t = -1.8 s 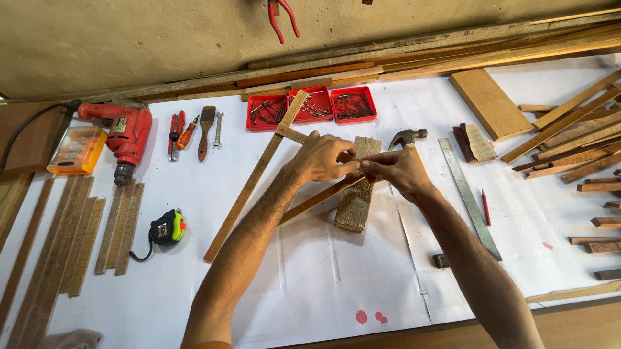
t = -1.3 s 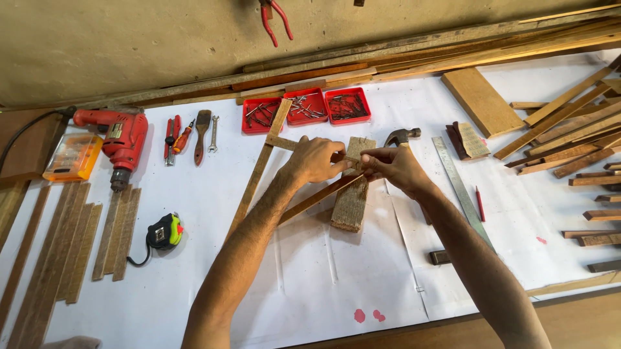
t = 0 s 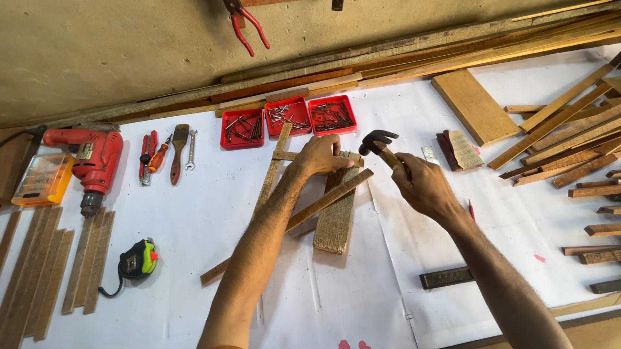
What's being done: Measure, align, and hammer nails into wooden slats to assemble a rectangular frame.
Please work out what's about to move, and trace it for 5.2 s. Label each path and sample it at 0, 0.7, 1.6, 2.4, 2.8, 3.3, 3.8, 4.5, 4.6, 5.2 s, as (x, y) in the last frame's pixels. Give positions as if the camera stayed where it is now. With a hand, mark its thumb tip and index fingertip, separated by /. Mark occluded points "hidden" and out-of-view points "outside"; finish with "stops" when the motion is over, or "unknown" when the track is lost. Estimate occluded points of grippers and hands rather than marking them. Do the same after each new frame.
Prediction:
claw hammer with wooden handle: (396, 165) (398, 164) (396, 166) (422, 178) (418, 196) (411, 205) stops
wooden slat with short crosspiece: (269, 179) (278, 175) (278, 176) (262, 171) (253, 180) (243, 179) (222, 198) (178, 268) (174, 267) (167, 269)
long brown wooden slat: (295, 221) (295, 221) (295, 221) (295, 221) (295, 221) (295, 221) (287, 237) (287, 226) (285, 224) (276, 223)
left hand: (353, 164)/(333, 155) (359, 164)/(340, 151) (358, 166)/(340, 152) (344, 156)/(332, 157) (335, 167)/(318, 183) (324, 181)/(309, 187) (330, 185)/(313, 194) (324, 170)/(314, 190) (322, 169)/(311, 191) (314, 170)/(298, 190)
right hand: (397, 167)/(395, 159) (400, 168)/(399, 172) (395, 169)/(395, 168) (416, 182)/(421, 167) (404, 192)/(408, 178) (352, 174)/(364, 158) (353, 176)/(352, 178) (352, 160)/(351, 164) (350, 156)/(348, 161) (341, 151)/(339, 157)

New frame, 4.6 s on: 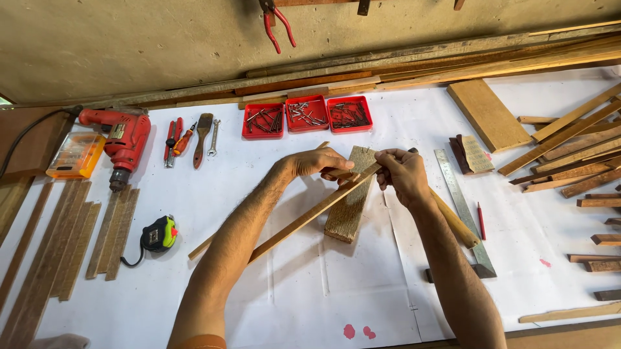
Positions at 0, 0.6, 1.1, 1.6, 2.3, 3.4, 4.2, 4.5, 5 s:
wooden slat with short crosspiece: (208, 244) (201, 246) (205, 243) (203, 241) (263, 180) (265, 167) (272, 171) (280, 173) (269, 176)
long brown wooden slat: (313, 213) (306, 211) (308, 210) (306, 214) (312, 235) (318, 231) (355, 196) (288, 236) (273, 244)
left hand: (353, 163)/(340, 184) (345, 164)/(328, 183) (347, 163)/(334, 182) (346, 167)/(324, 181) (357, 190)/(344, 189) (364, 193)/(348, 174) (363, 206)/(354, 177) (360, 206)/(358, 184) (356, 208)/(351, 193)
right hand: (379, 153)/(376, 159) (370, 148)/(367, 154) (371, 148)/(367, 153) (371, 150)/(367, 157) (377, 163)/(371, 164) (366, 185)/(375, 162) (373, 187)/(369, 178) (371, 189)/(369, 181) (366, 187)/(367, 184)

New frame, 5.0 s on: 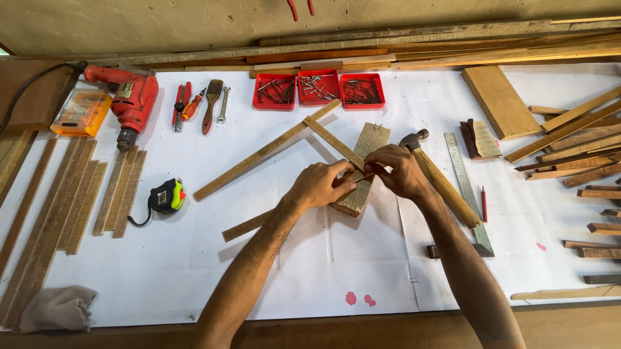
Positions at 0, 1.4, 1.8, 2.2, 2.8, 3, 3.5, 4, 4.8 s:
claw hammer with wooden handle: (440, 181) (440, 181) (440, 181) (440, 181) (440, 181) (440, 181) (440, 181) (442, 165) (447, 140)
wooden slat with short crosspiece: (269, 148) (281, 128) (280, 124) (282, 125) (279, 125) (279, 126) (280, 134) stops
long brown wooden slat: (271, 217) (370, 143) (368, 144) (369, 143) (369, 143) (369, 143) (333, 186) stops
left hand: (355, 187)/(350, 171) (375, 150)/(366, 138) (375, 149)/(367, 136) (374, 149)/(366, 138) (375, 148)/(366, 138) (374, 149)/(366, 140) (369, 133)/(368, 129) (367, 133)/(368, 130) (366, 137)/(367, 133)
right hand: (367, 166)/(367, 163) (382, 129)/(381, 125) (380, 130)/(379, 127) (380, 131)/(379, 127) (379, 131)/(378, 127) (378, 132)/(377, 127) (378, 132)/(376, 128) (388, 129)/(384, 121) (432, 127)/(428, 129)

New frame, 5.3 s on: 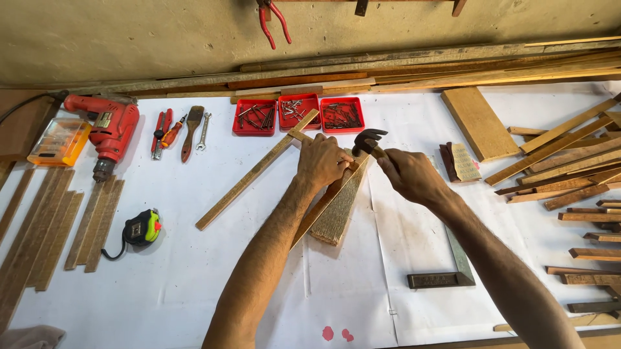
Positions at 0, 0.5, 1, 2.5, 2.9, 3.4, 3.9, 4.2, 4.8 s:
claw hammer with wooden handle: (388, 163) (383, 161) (390, 167) (388, 171) (390, 167) (400, 166) (413, 214) (413, 219) (417, 235)
long brown wooden slat: (314, 213) (314, 212) (317, 212) (315, 214) (315, 213) (317, 210) (341, 190) (304, 227) (268, 207)
rough wooden block: (340, 202) (340, 202) (340, 202) (340, 202) (340, 202) (340, 202) (340, 202) (341, 206) (301, 210)
left hand: (347, 165)/(350, 163) (345, 165)/(347, 162) (347, 166)/(349, 164) (347, 170)/(345, 163) (347, 167)/(347, 163) (347, 170)/(349, 165) (361, 215)/(331, 171) (353, 220)/(326, 185) (314, 214)/(307, 181)
right hand: (380, 158)/(383, 164) (379, 160)/(384, 174) (384, 161)/(390, 167) (381, 163)/(387, 173) (382, 158)/(387, 169) (391, 165)/(395, 163) (392, 200)/(403, 186) (388, 205)/(400, 195) (360, 200)/(367, 180)

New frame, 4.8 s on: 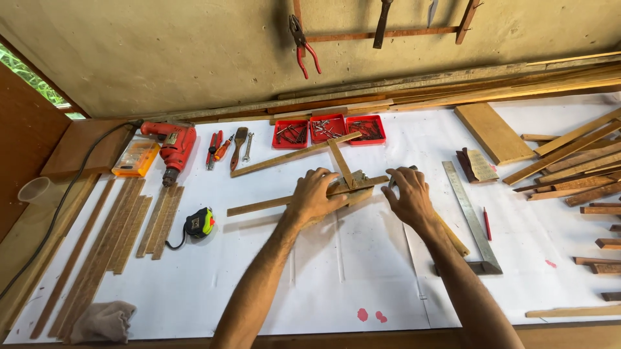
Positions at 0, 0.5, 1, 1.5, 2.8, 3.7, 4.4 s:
claw hammer with wooden handle: (439, 221) (439, 221) (439, 221) (439, 221) (428, 189) (408, 203) (405, 200)
wooden slat with short crosspiece: (296, 154) (292, 153) (292, 159) (289, 165) stops
long brown wooden slat: (304, 198) (300, 198) (308, 209) (310, 216) (317, 215) (305, 224) (304, 224)
rough wooden block: (332, 201) (315, 206) stops
left hand: (343, 203)/(336, 175) (353, 192)/(350, 184) (365, 196)/(358, 187) (366, 196)/(359, 185) (364, 200)/(360, 186) (358, 197)/(362, 190) (358, 195)/(362, 189)
right hand: (383, 190)/(388, 172) (366, 182)/(363, 178) (377, 184)/(372, 180) (376, 182)/(372, 178) (419, 184)/(428, 186) (388, 184)/(390, 188) (387, 181)/(388, 185)

